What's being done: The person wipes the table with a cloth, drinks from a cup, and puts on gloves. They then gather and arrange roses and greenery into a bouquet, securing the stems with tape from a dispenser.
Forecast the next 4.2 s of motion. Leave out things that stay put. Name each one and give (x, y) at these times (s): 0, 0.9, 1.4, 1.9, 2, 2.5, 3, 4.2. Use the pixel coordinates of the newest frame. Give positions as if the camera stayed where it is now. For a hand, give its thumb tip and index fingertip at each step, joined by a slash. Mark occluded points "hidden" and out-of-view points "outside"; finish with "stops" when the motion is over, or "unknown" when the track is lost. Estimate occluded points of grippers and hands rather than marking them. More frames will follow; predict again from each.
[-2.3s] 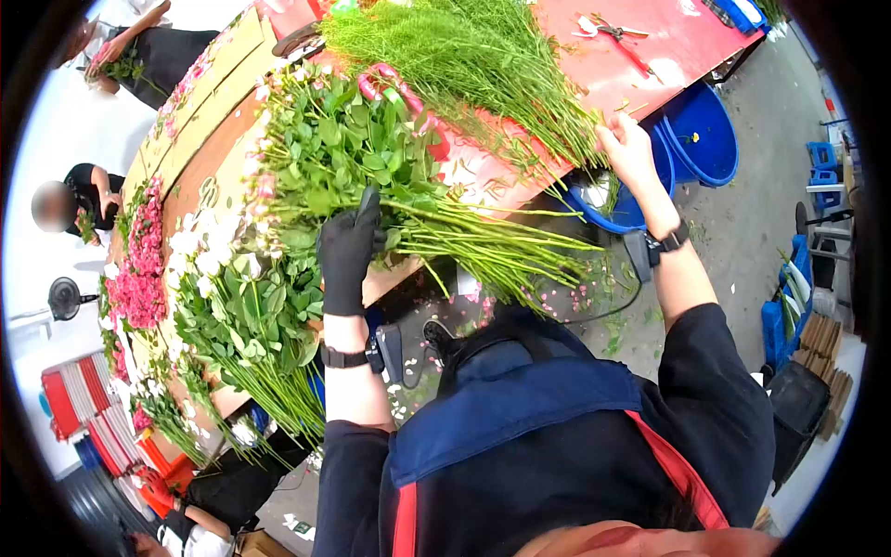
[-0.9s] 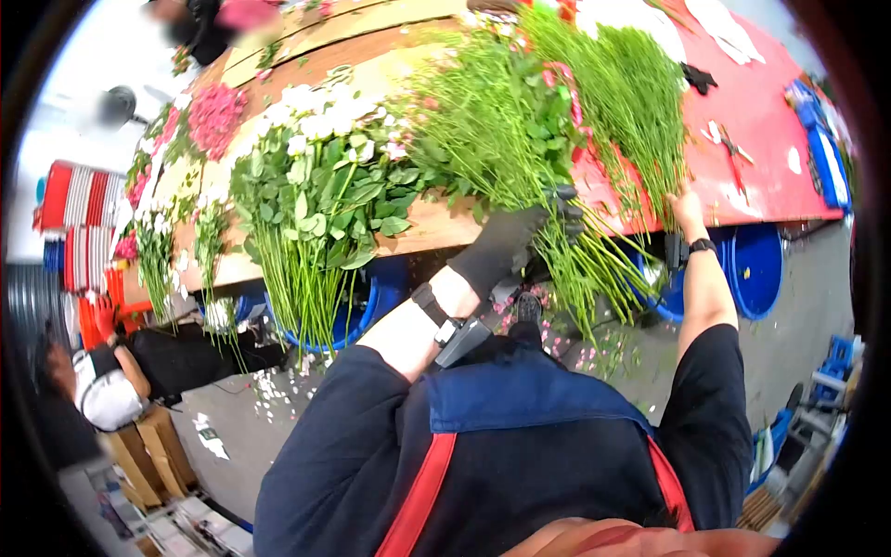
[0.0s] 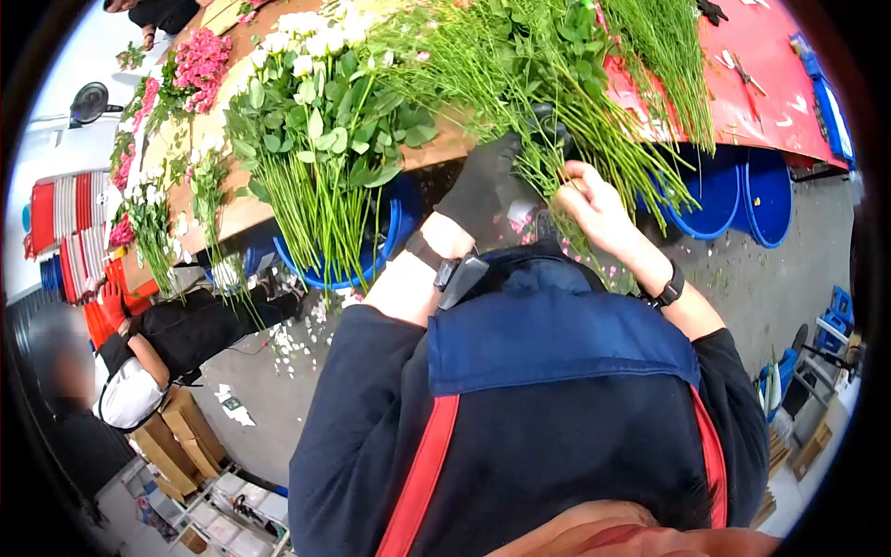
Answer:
bouquet of pale pink roses and greenery: (487, 97) (380, 141) (409, 142) (419, 157) (419, 151) (467, 146) (439, 169) (387, 190)
left hand: (523, 130)/(551, 124) (405, 125)/(410, 117) (437, 153)/(466, 143) (460, 152)/(478, 142) (463, 150)/(480, 140) (503, 151)/(527, 148) (491, 184)/(505, 169) (438, 215)/(446, 195)
right hand: (560, 192)/(562, 170) (622, 272)/(626, 261) (499, 250)/(508, 239) (588, 113)/(602, 109) (589, 110)/(600, 107) (575, 186)/(571, 184) (556, 163)/(562, 160) (499, 221)/(491, 211)

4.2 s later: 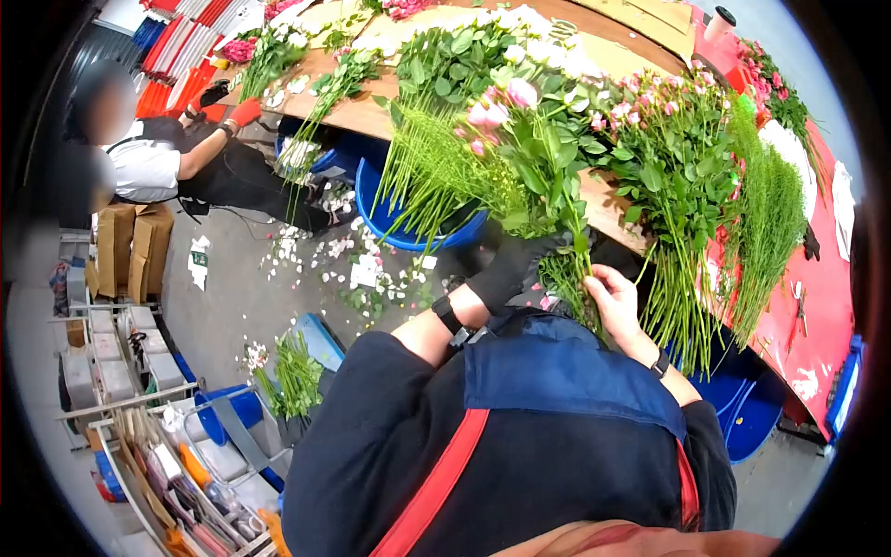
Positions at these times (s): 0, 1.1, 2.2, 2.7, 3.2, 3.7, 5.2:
bouquet of pale pink roses and greenery: (529, 195) (321, 177) (335, 174) (327, 188) (303, 200) (278, 207) (293, 166)
left hand: (556, 242)/(569, 233) (340, 183)/(360, 188) (349, 186)/(371, 174) (341, 184)/(353, 179) (318, 199)/(331, 191) (295, 205)/(308, 200) (301, 184)/(313, 173)
right hand: (585, 281)/(584, 270) (476, 170)/(483, 179) (388, 208)/(393, 199) (409, 193)/(414, 192) (368, 193)/(373, 190) (330, 174)/(336, 167) (358, 217)/(362, 212)

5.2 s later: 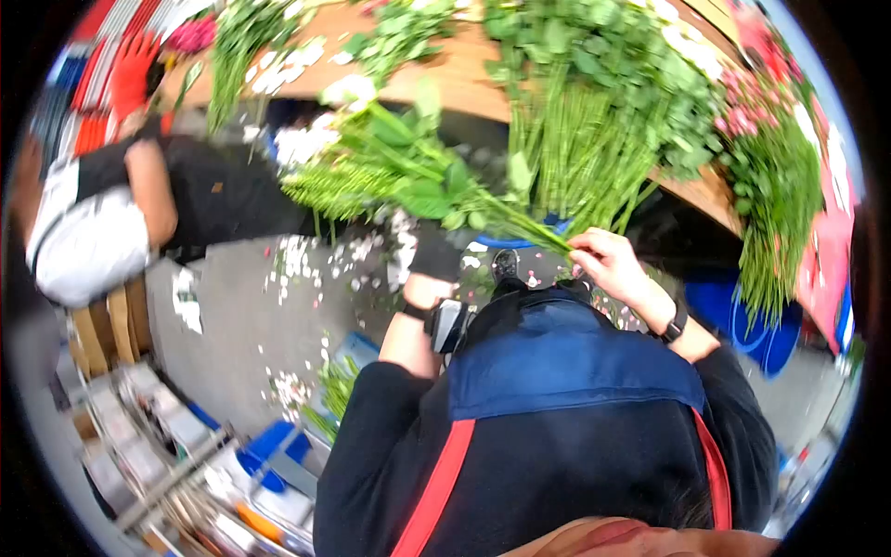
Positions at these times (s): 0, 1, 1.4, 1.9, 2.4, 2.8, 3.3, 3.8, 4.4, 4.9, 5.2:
bouquet of pale pink roses and greenery: (418, 178) (492, 161) (556, 149) (601, 166) (687, 239) (759, 292) (782, 325) (786, 313) (784, 295) (783, 287) (783, 281)
left hand: (450, 208)/(462, 187) (502, 254)/(515, 232) (601, 205)/(613, 189) (608, 251)/(620, 245) (685, 283)/(701, 271) (750, 338)/(755, 334) (771, 360)/(772, 353) (777, 356)/(778, 351) unknown
right hand: (574, 255)/(574, 246) (688, 170)/(679, 178) (714, 247)/(698, 239) (640, 285)/(648, 280) (695, 335)/(694, 327) (743, 371)/(741, 360) (760, 398)/(764, 385) (769, 378)/(770, 371) (778, 353)/(780, 344) (812, 264)/(808, 267) (788, 210)/(789, 206)

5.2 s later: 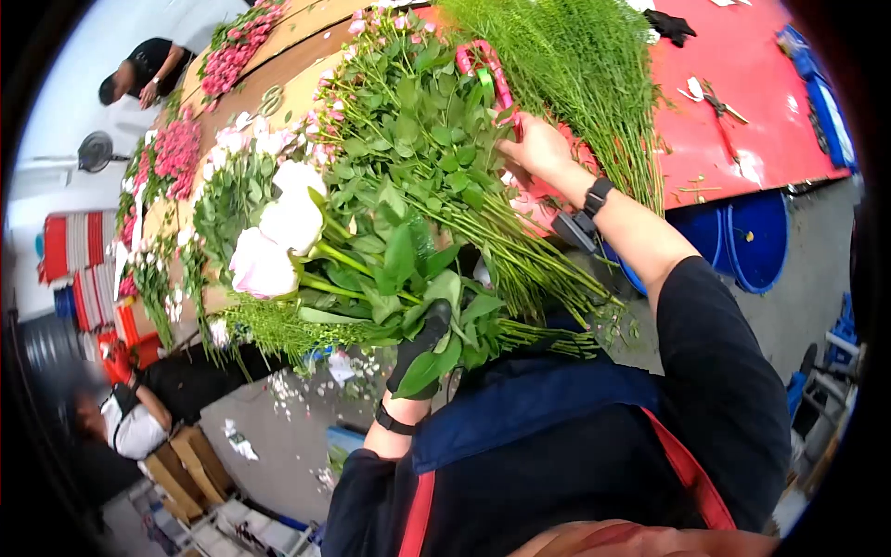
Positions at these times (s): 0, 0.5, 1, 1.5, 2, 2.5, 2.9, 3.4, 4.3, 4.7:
bouquet of pale pink roses and greenery: (408, 325) (353, 332) (321, 374) (397, 251) (486, 241) (498, 235) (551, 236) (503, 238) (537, 326) (482, 285)
pink tape dispenser: (494, 91) (504, 108) (530, 137) stops
pile of pink spray roses: (425, 146) (425, 146) (433, 172) (420, 144) stops
right hand: (501, 146)/(519, 127) (524, 152)/(520, 124) (515, 285)/(530, 262) (571, 363)/(583, 294) (610, 248)/(616, 225) (552, 148)/(557, 152) (608, 219)/(595, 213) (597, 200)/(597, 188) (591, 321)/(587, 304) (608, 323)/(593, 323)

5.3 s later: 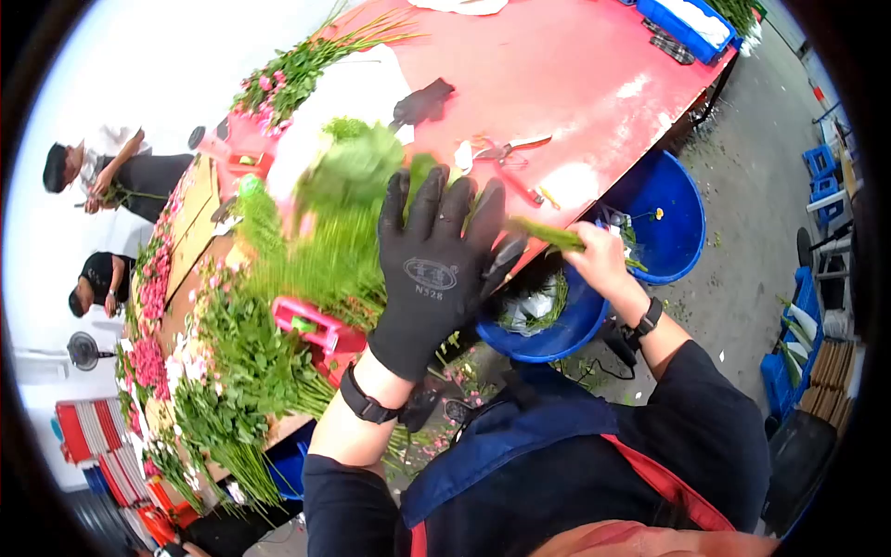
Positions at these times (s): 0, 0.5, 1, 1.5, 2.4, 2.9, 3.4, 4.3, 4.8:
bouquet of pale pink roses and greenery: (397, 195) (513, 95) stops
red-handled pruning shears: (504, 156) (504, 156) (569, 135) (629, 69) (645, 61) stops
loose black glove: (423, 102) (423, 102) (423, 102) (423, 102) (233, 160) hidden hidden hidden hidden
left hand: (509, 240)/(496, 194) (455, 298)/(442, 274) (448, 310)/(436, 282) (455, 319)/(442, 293) (393, 432)/(369, 419) (394, 471)/(372, 463) (355, 512)/(342, 505) (323, 445)/(318, 432) (301, 388)/(311, 369)
right hand: (567, 249)/(569, 234) (549, 170)/(562, 152) (585, 158)/(597, 154) (608, 81)/(613, 69) (233, 147)/(231, 142) (292, 317)/(297, 315) (325, 422)/(326, 400) (385, 321)/(392, 321) (383, 387)/(393, 388)

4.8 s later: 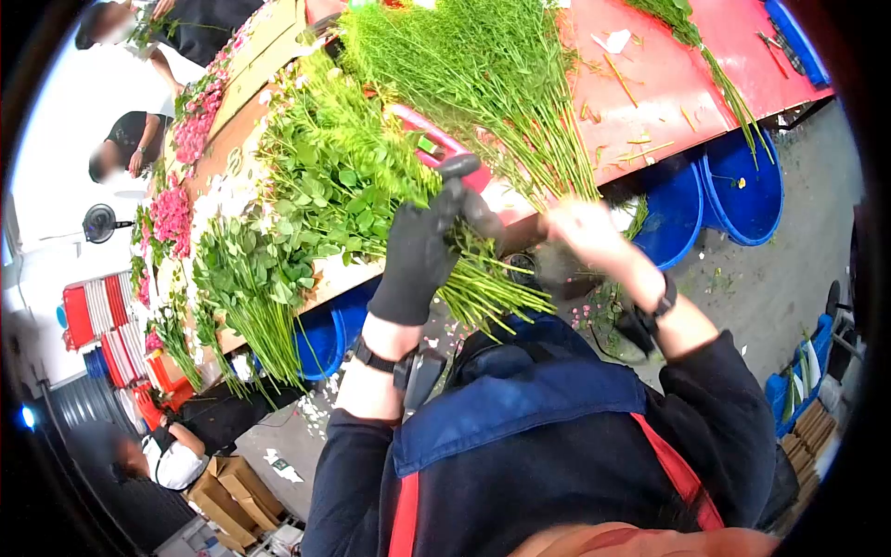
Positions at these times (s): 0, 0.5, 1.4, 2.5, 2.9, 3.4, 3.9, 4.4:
bunch of feathery greenery and spray roses: (397, 174) (381, 192) (341, 230) (288, 345) (296, 344) (302, 335) (326, 305) (315, 329)
left hand: (459, 191)/(469, 172) (417, 189)/(437, 171) (364, 226)/(396, 213) (307, 338)/(312, 325) (313, 341)/(321, 328) (320, 334)/(327, 322) (353, 311)/(355, 293) (329, 329)/(341, 314)
right hand: (547, 222)/(552, 229) (555, 96)/(548, 99) (477, 327)/(469, 299) (406, 277)/(407, 251) (392, 281)/(378, 262) (385, 273)/(386, 267) (368, 303)/(369, 295) (381, 311)/(381, 302)

